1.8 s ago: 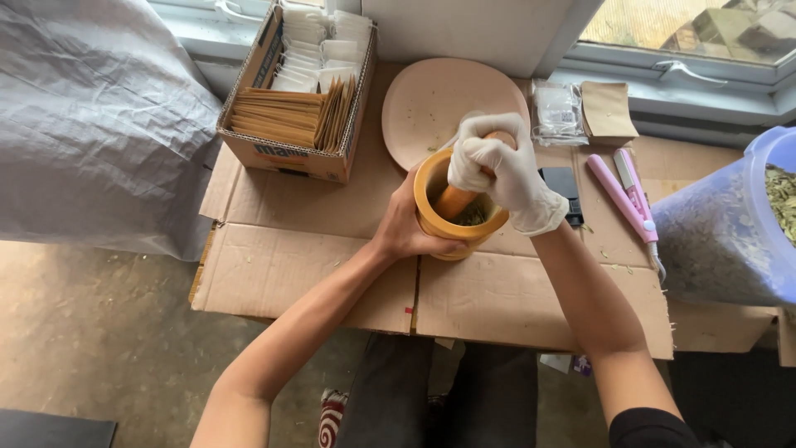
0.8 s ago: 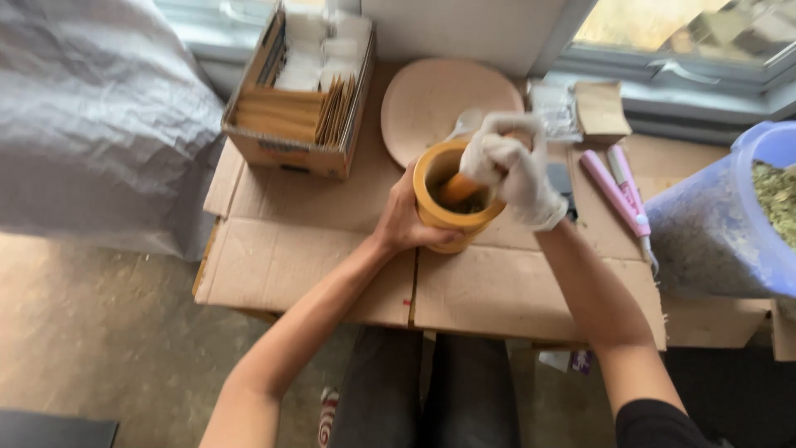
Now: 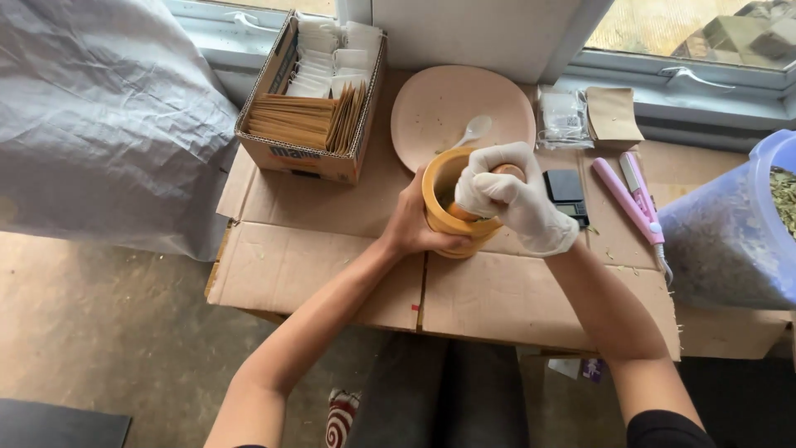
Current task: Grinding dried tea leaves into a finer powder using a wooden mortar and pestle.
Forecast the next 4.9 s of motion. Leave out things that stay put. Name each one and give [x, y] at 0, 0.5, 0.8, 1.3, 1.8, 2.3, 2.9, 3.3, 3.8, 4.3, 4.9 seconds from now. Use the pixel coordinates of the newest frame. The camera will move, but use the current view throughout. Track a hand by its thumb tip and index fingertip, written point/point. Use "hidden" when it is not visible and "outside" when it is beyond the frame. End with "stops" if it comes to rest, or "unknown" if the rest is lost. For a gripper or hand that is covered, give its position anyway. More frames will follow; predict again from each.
wooden mortar: [461, 205] [465, 200] [474, 202] [469, 199] [475, 199] [474, 197] [476, 198] stops
wooden pestle: [479, 197] [486, 181] [495, 178] [491, 172] [497, 171] [498, 186] [501, 178] [501, 190] [487, 188] [506, 191] [503, 201]
left hand: [471, 241]/[448, 162] [463, 240]/[447, 147] [477, 248]/[505, 128] [447, 241]/[461, 106] [467, 236]/[483, 143] [468, 236]/[472, 142] [470, 238]/[474, 145] [470, 240]/[475, 150] [472, 244]/[476, 153] stops
right hand: [467, 183]/[484, 200] [478, 148]/[487, 172] [486, 131]/[494, 158] [551, 107]/[522, 150] [512, 113]/[520, 162] [502, 130]/[518, 174] [493, 130]/[507, 168] [497, 138]/[513, 174] [493, 132]/[498, 176] [498, 144]/[515, 177] [502, 174]/[517, 213]

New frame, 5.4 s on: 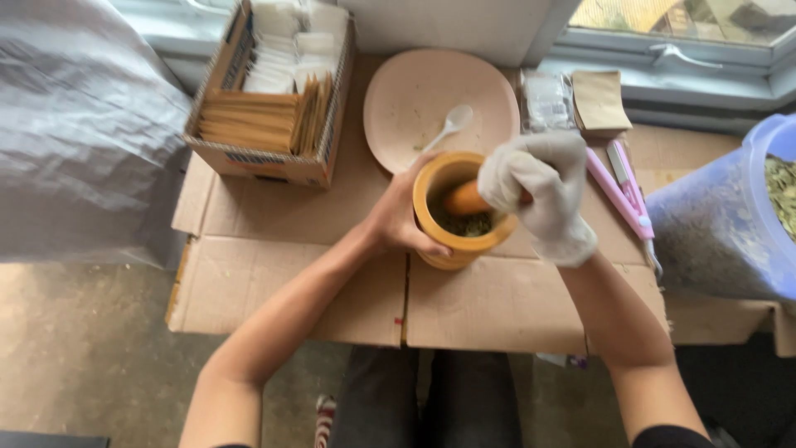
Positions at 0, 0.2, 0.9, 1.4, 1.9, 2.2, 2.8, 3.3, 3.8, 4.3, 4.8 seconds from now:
wooden pestle: [488, 195] [499, 207] [478, 196] [471, 193] [479, 202] [461, 209] [481, 203] [470, 192] [489, 185] [492, 198] [473, 187]
right hand: [505, 152]/[516, 198] [472, 181]/[502, 231] [461, 171]/[487, 218] [497, 134]/[508, 177] [484, 148]/[502, 189] [460, 181]/[479, 232] [479, 150]/[501, 191] [463, 157]/[490, 200] [517, 109]/[522, 142] [495, 130]/[505, 175] [499, 116]/[484, 182]

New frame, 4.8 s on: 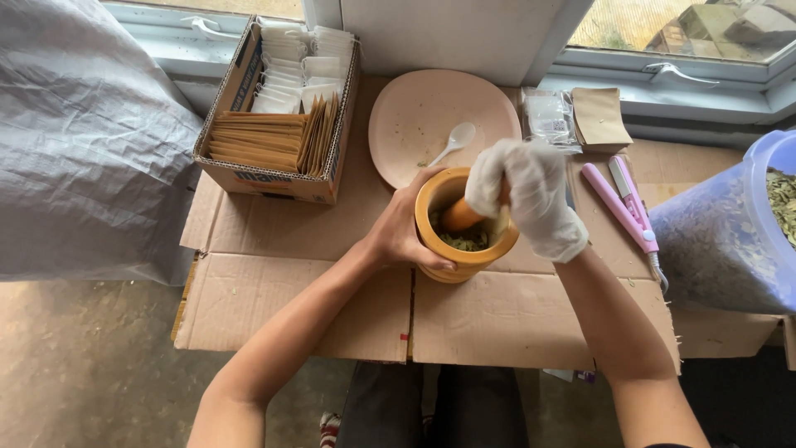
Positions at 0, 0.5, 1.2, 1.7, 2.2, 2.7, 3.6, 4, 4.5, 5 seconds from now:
wooden pestle: [480, 203] [487, 192] [486, 212] [488, 218] [479, 208] [497, 222] [480, 196] [470, 208] [494, 209] [502, 249]
left hand: [456, 267]/[455, 165] [457, 267]/[456, 164] [454, 265]/[454, 165] [455, 266]/[454, 166] [456, 265]/[452, 166] [457, 263]/[457, 166] [457, 263]/[452, 165] [464, 265]/[454, 166] [463, 268]/[455, 169] [459, 286]/[441, 178]
right hand: [506, 134]/[490, 198] [547, 95]/[515, 133] [494, 126]/[502, 180] [478, 152]/[506, 197] [502, 166]/[509, 222] [513, 167]/[530, 221] [529, 142]/[537, 173] [482, 167]/[490, 217] [511, 136]/[520, 180] [622, 207]/[580, 244]

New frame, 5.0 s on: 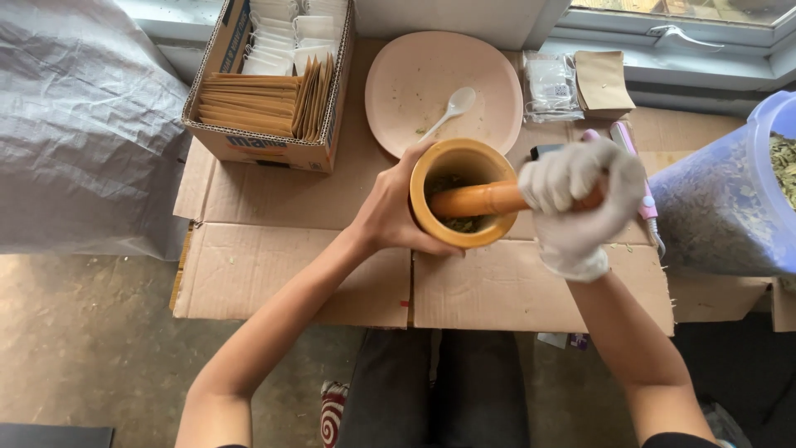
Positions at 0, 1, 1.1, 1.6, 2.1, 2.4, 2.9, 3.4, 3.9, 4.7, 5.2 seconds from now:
wooden mortar: [463, 195] [311, 216] [308, 212] [309, 214] [293, 221] [319, 242] [410, 247] [381, 246] [345, 249] [347, 251] [395, 211]
wooden pestle: [512, 197] [373, 233] [365, 237] [368, 208] [368, 190] [375, 172] stops
pale pink plate: [443, 98] [443, 98] [443, 98] [443, 98] [443, 98] [443, 98] [446, 97] [452, 134] [461, 186] stops
white plastic spoon: [449, 113] [449, 113] [449, 113] [449, 113] [449, 113] [449, 113] [449, 113] [449, 113] [449, 113] [460, 188] [557, 186]
left hand: [461, 249]/[444, 138] [352, 253]/[253, 191] [352, 252]/[252, 191] [352, 253]/[252, 191] [345, 248]/[224, 212] [380, 279]/[247, 226] [451, 301]/[355, 219] [425, 285]/[324, 223] [390, 284]/[286, 231] [396, 303]/[281, 222] [437, 263]/[331, 181]
right hand: [633, 158]/[587, 200] [428, 204]/[437, 197] [402, 234]/[410, 220] [374, 260]/[377, 216] [377, 243]/[366, 209] [429, 187]/[420, 183] [461, 164]/[461, 166] [472, 197]/[470, 201] [478, 289]/[474, 308] [459, 188]/[454, 183] [649, 202]/[649, 205]

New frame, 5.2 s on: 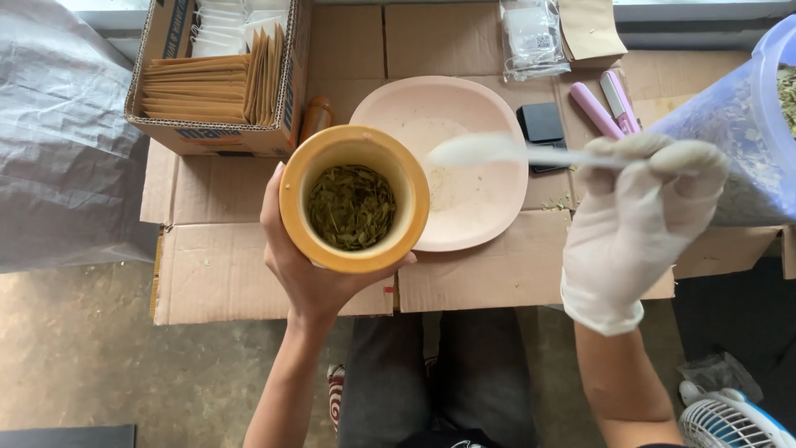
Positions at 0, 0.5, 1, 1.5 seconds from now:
wooden mortar: [354, 200] [349, 243] [363, 253] [359, 253]
white plastic spoon: [535, 154] [318, 231] [282, 244] [287, 279]
left hand: [407, 251]/[277, 174] [405, 278]/[282, 223] [421, 281]/[301, 231] [414, 280]/[297, 233]
right hand: [624, 168]/[626, 171] [387, 215]/[371, 210] [409, 219]/[400, 213] [396, 226]/[403, 236]

